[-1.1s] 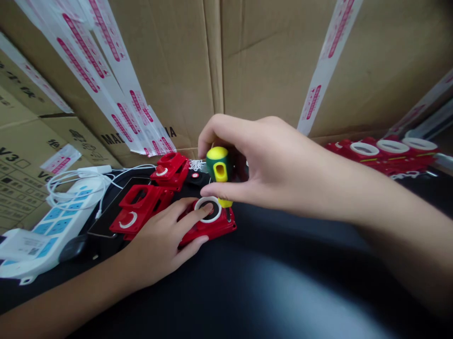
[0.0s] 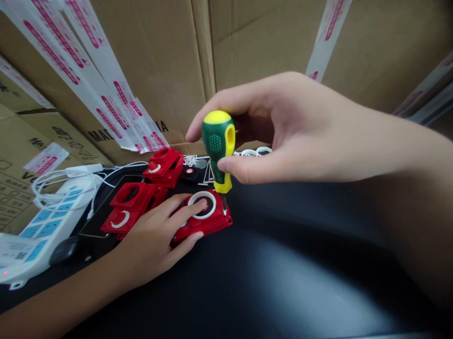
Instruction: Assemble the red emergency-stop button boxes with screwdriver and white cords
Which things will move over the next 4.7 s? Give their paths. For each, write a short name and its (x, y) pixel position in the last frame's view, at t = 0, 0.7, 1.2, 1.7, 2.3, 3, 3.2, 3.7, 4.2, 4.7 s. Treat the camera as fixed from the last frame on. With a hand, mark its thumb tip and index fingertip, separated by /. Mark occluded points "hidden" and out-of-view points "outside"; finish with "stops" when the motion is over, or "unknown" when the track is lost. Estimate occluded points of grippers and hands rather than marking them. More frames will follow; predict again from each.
green and yellow stubby screwdriver: (208, 160) (206, 143) (208, 169) (236, 138) (269, 114) (260, 215) (274, 200) (326, 188) (257, 164) (253, 164)
red button box with white ring and black disc: (202, 217) (199, 218) (200, 217) (199, 217) (203, 227) (219, 231) (221, 233) (217, 239) (215, 233) (215, 233)
small silver screw: (202, 220) (184, 223) (192, 225) hidden hidden hidden hidden hidden hidden hidden
small silver screw: hidden hidden hidden hidden (190, 259) (246, 235) (249, 229) (244, 222) (238, 213) (238, 213)
small silver screw: hidden hidden hidden hidden hidden (214, 268) (229, 268) (241, 265) (238, 248) (238, 248)
left hand: (197, 228)/(205, 202) (184, 221)/(185, 228) (183, 223)/(190, 232) (181, 217)/(188, 201) (192, 227)/(189, 195) (198, 239)/(203, 200) (201, 240)/(202, 202) (207, 257)/(210, 207) (204, 250)/(205, 212) (205, 250)/(202, 218)

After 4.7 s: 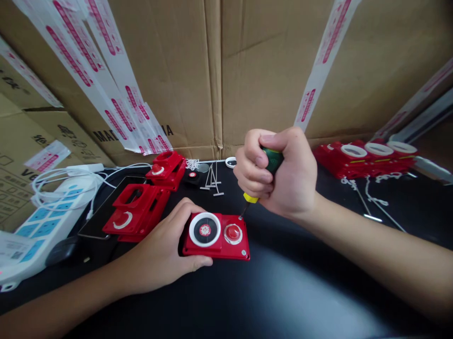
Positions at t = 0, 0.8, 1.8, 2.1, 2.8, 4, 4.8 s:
green and yellow stubby screwdriver: (262, 172) (248, 181) (241, 169) (237, 170) (246, 169) (245, 167) (258, 168)
left hand: (207, 254)/(205, 222) (208, 255)/(207, 219) (210, 253)/(208, 215) stops
right hand: (253, 132)/(273, 163) (232, 144)/(252, 177) (224, 172)/(218, 150) (239, 167)/(210, 153) (221, 159)/(244, 154) (220, 169)/(240, 147) (230, 170)/(239, 153)

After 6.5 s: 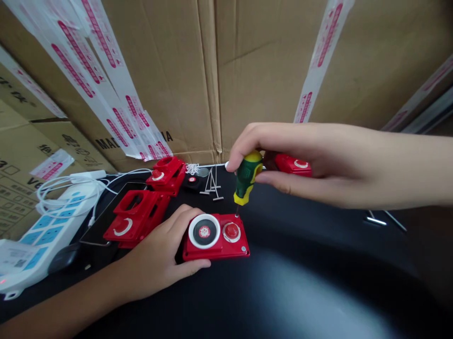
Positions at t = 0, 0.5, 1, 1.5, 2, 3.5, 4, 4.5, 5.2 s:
green and yellow stubby screwdriver: (247, 178) (249, 176) (247, 177) (243, 177) (248, 176) (247, 175) (242, 172) (249, 174) (257, 177)
right hand: (262, 185)/(230, 175) (232, 184)/(231, 168) (244, 194)/(226, 182) (243, 192)/(229, 180) (225, 198)/(235, 171) (247, 174)/(237, 153) (217, 169)/(226, 169) (238, 180)/(237, 170) (225, 174)/(241, 167)

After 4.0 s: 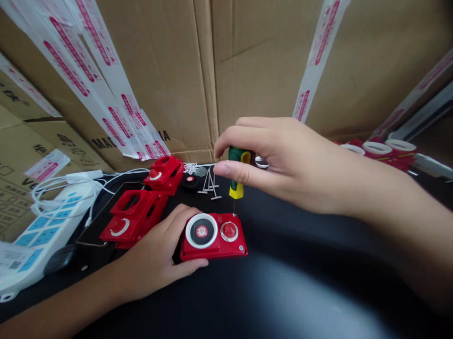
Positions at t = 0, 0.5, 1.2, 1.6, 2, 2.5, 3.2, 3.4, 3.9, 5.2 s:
green and yellow stubby screwdriver: (239, 171) (245, 173) (254, 176) (243, 181) (243, 175) (259, 158) (236, 207) (234, 207) (265, 142) (251, 184)
red button box with white ring and black disc: (214, 236) (214, 236) (213, 236) (213, 237) (214, 236) (213, 237) (213, 237) (213, 237) (213, 236) (212, 224)
small silver screw: (241, 248) (241, 248) (241, 248) (241, 248) (241, 248) (241, 248) (241, 248) (241, 248) (241, 248) (239, 228)
left hand: (204, 253)/(204, 217) (203, 254)/(204, 216) (204, 252)/(204, 215) (205, 253)/(205, 215) (204, 254)/(203, 215) (204, 254)/(204, 215) (204, 254)/(203, 216) (203, 255)/(204, 217) (202, 254)/(204, 217) (201, 241)/(198, 204)
right hand: (213, 168)/(222, 169) (234, 180)/(234, 170) (221, 173)/(238, 167) (244, 204)/(221, 191) (232, 189)/(236, 181) (252, 163)/(244, 158) (231, 216)/(244, 215) (235, 219)/(246, 217) (258, 146)/(256, 145) (227, 144)/(246, 169)

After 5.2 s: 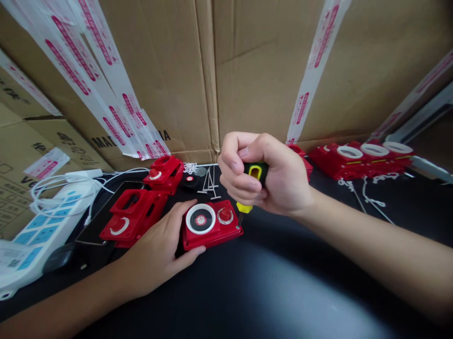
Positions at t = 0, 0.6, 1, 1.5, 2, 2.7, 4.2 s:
green and yellow stubby screwdriver: (251, 184) (247, 188) (245, 194) (254, 192) (249, 192) (248, 189) (246, 192)
right hand: (229, 145)/(246, 169) (222, 156)/(237, 174) (209, 199)/(237, 191) (222, 184)/(261, 185) (227, 190)/(231, 182) (224, 203)/(247, 178) (236, 189)/(243, 191)

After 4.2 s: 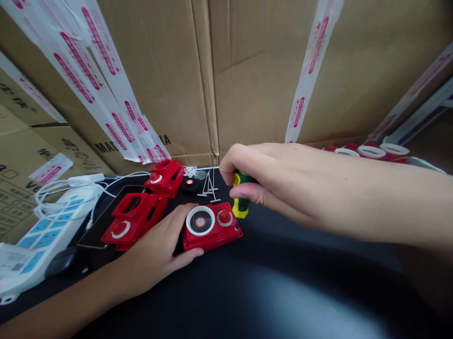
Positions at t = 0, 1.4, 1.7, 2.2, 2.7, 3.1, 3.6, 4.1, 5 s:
green and yellow stubby screwdriver: (242, 195) (244, 191) (245, 194) (245, 193) (245, 193) (245, 193) (252, 190) (243, 187) (250, 198)
right hand: (232, 192)/(240, 194) (217, 187)/(262, 190) (229, 193)/(258, 192) (223, 198)/(257, 192) (223, 195)/(264, 191) (238, 192)/(264, 195) (229, 184)/(241, 180) (223, 182)/(245, 177) (246, 204)/(236, 199)

